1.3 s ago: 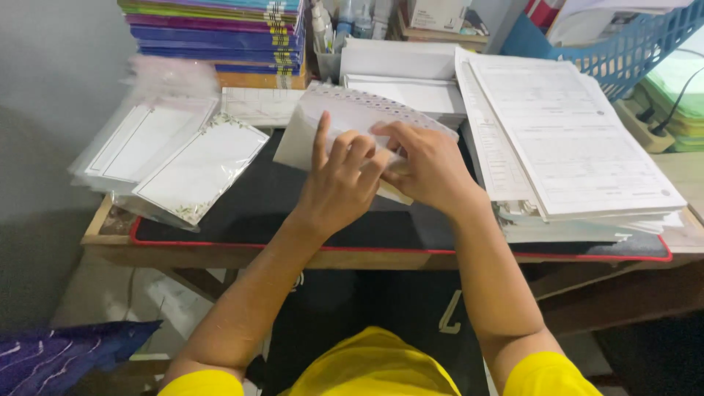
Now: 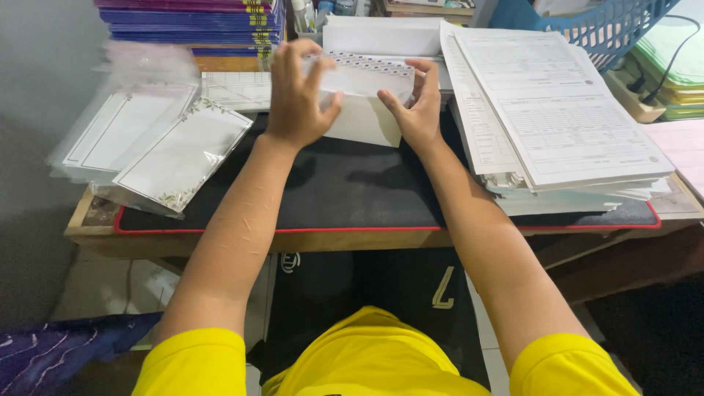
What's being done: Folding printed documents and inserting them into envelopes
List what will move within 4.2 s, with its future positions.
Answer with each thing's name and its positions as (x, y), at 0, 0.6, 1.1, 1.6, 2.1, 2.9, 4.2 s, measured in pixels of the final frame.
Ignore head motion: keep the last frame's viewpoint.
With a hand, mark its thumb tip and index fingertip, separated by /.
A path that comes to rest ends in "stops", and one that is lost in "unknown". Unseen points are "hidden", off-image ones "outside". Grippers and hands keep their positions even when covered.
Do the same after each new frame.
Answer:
white envelope with patterned flap: (361, 101) (343, 113) (348, 66) (384, 61) (382, 70) (381, 80) (385, 74)
left hand: (337, 86)/(325, 63) (304, 89)/(303, 90) (306, 56)/(295, 33) (351, 49)/(343, 32) (380, 81)/(368, 49) (378, 90)/(366, 73) (364, 50)/(350, 27)
right hand: (379, 90)/(406, 65) (406, 96)/(388, 96) (357, 97)/(366, 79) (378, 86)/(389, 73) (402, 73)/(412, 60) (393, 90)/(394, 71) (391, 89)/(405, 64)

